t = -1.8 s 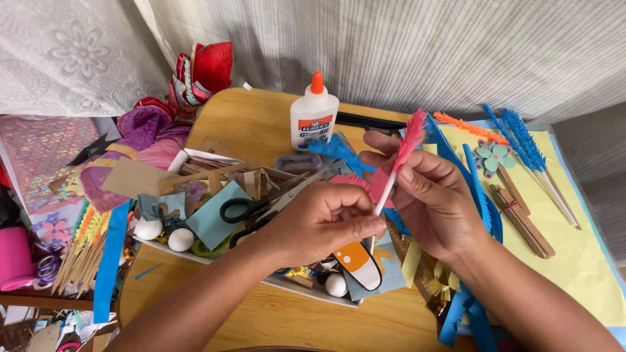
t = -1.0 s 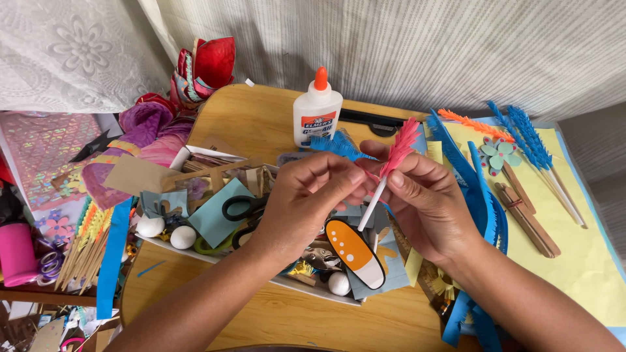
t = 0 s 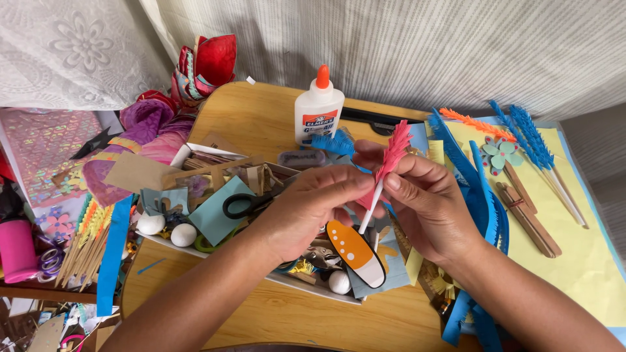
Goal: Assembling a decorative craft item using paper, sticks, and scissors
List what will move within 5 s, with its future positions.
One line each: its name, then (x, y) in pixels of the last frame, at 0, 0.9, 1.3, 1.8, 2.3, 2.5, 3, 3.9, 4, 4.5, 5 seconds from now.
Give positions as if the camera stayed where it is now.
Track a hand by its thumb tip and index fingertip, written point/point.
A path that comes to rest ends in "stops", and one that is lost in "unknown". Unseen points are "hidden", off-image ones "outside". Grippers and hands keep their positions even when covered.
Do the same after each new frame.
pink fringed paper flower on white stick: (382, 175) (379, 176) (381, 168) (373, 175) (377, 173) (376, 174) (371, 178) stops
small pink fringed paper scrap: hidden hidden (345, 180) (325, 191) (333, 197) (331, 212) (327, 234) stops
left hand: (367, 182)/(378, 190) (362, 181)/(359, 183) (348, 183)/(342, 178) (321, 184)/(324, 188) (337, 195)/(335, 195) (330, 203)/(338, 202) (337, 212)/(326, 212) (238, 80)/(232, 70) (238, 83)/(235, 75) (233, 79)/(237, 80) (239, 76)/(241, 75)
right hand: (388, 180)/(377, 178) (383, 181)/(376, 177) (385, 169)/(382, 167) (378, 175)/(373, 172) (382, 170)/(376, 171) (381, 170)/(376, 172) (376, 179)/(375, 179) stops

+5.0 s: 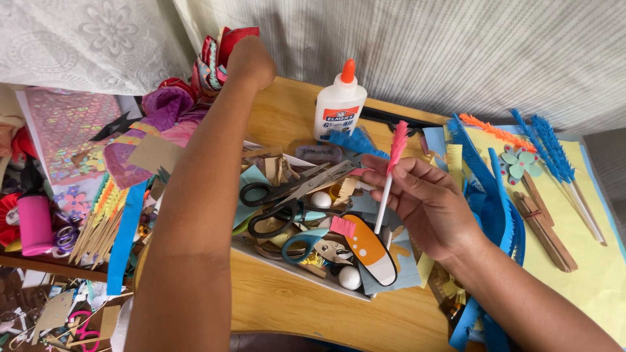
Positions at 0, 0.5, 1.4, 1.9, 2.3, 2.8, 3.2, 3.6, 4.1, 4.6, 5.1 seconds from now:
pink fringed paper flower on white stick: (389, 175) (399, 184) (406, 176) (412, 166) (424, 162) (444, 153) (439, 162) (431, 165) stops
black-handled scissors: (289, 195) (289, 195) (289, 195) (293, 196) (293, 189) (313, 161) (332, 169) (335, 170) (336, 171) (334, 171) (329, 169)
small white piece of tape: hidden hidden (362, 163) (363, 151) (376, 145) (397, 133) (395, 146) (391, 145) (382, 148) stops
left hand: (260, 67)/(262, 66) (352, 155)/(350, 157) (327, 176)/(309, 171) (259, 211)/(270, 191) (276, 218)/(274, 198) (294, 199)/(304, 151) (313, 200)/(323, 164) (313, 200)/(324, 165) (317, 200)/(330, 162) (314, 198)/(326, 161) (309, 193)/(318, 168)
right hand: (396, 174)/(396, 173) (402, 182)/(380, 169) (410, 171)/(400, 166) (420, 163)/(406, 154) (430, 157)/(418, 155) (452, 146)/(438, 145) (446, 154)/(434, 155) (438, 160)/(423, 161) (436, 160)/(420, 161) (440, 159)/(425, 155) (438, 158)/(424, 153)

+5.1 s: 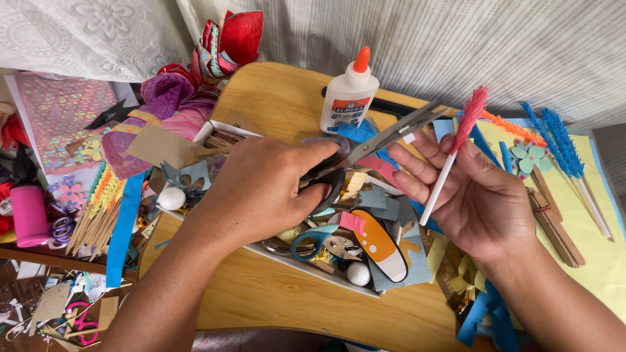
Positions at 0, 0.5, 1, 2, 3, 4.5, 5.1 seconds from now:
pink fringed paper flower on white stick: (453, 154) (448, 155) (429, 170) (428, 165) (420, 166) (406, 176) (406, 180)
black-handled scissors: (349, 159) (303, 173) (289, 195) stops
small white piece of tape: (409, 138) (405, 138) (382, 154) (281, 57) (280, 63) stops
left hand: (324, 184)/(333, 158) (274, 191)/(270, 179) (354, 161)/(351, 145) (259, 55)/(263, 63) (315, 149)/(323, 156) (394, 188)/(406, 188) (373, 188)/(404, 184)
right hand: (459, 148)/(444, 143) (457, 150)/(435, 145) (433, 161)/(426, 158) (434, 157)/(428, 155) (425, 160)/(423, 159) (413, 173)/(405, 172) (413, 181)/(402, 172)

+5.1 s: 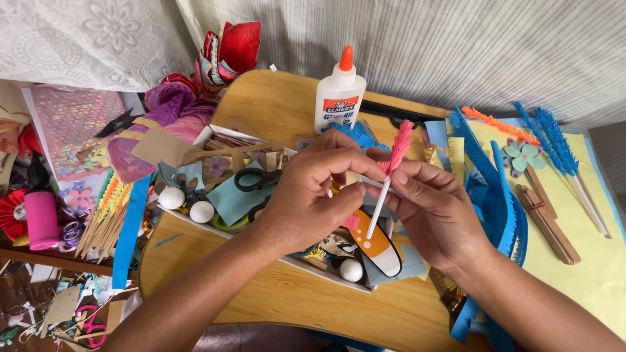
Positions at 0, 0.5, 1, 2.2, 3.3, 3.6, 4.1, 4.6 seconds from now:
small white piece of tape: hidden hidden hidden hidden (359, 166) (357, 169) (375, 186) (375, 186)
left hand: (357, 184)/(384, 179) (358, 179)/(372, 177) (355, 172)/(351, 175) (345, 175)/(342, 171) (352, 167)/(354, 164) (348, 168)/(344, 173) (367, 187)/(364, 191) (367, 183)/(361, 186)
right hand: (398, 177)/(387, 169) (396, 181)/(384, 174) (403, 172)/(389, 166) (392, 190)/(381, 178) (401, 182)/(384, 173) (399, 185)/(387, 172) (396, 184)/(387, 175) (392, 188)/(386, 177)

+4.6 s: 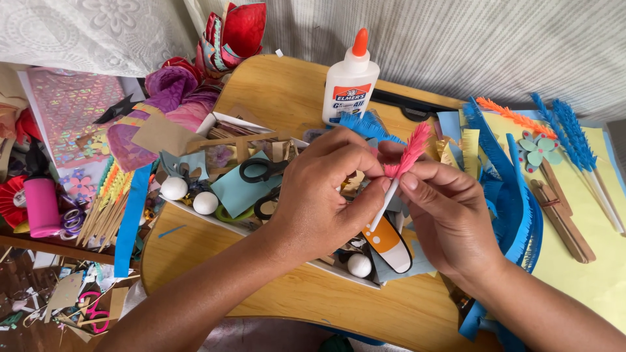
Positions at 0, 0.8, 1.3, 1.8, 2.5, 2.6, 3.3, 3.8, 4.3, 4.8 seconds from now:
right hand: (406, 181)/(401, 170) (413, 179)/(398, 183) (409, 181)/(402, 173) (407, 188)/(402, 174) (415, 182)/(406, 166) (415, 181)/(406, 176) (411, 183)/(401, 175) (418, 182)/(407, 169) (414, 185)/(407, 176) (414, 184)/(404, 176)

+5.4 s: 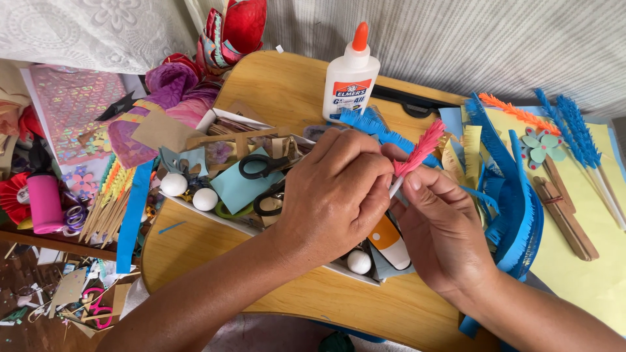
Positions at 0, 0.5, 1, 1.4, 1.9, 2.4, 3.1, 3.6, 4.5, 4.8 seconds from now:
left hand: (384, 165)/(376, 180) (382, 168)/(378, 176) (387, 168)/(381, 177) (388, 165)/(382, 172) (383, 165)/(382, 173) (383, 164)/(380, 172) (382, 166)/(375, 174) (384, 174)/(389, 175) (385, 175)/(387, 176) (388, 179)/(388, 176)
right hand: (413, 182)/(403, 179) (411, 181)/(401, 182) (413, 181)/(399, 180) (413, 182)/(401, 179) (412, 179)/(399, 180) (410, 180)/(399, 183) (412, 180)/(391, 170) (406, 185)/(391, 172) (407, 184)/(397, 194) (406, 184)/(396, 190)

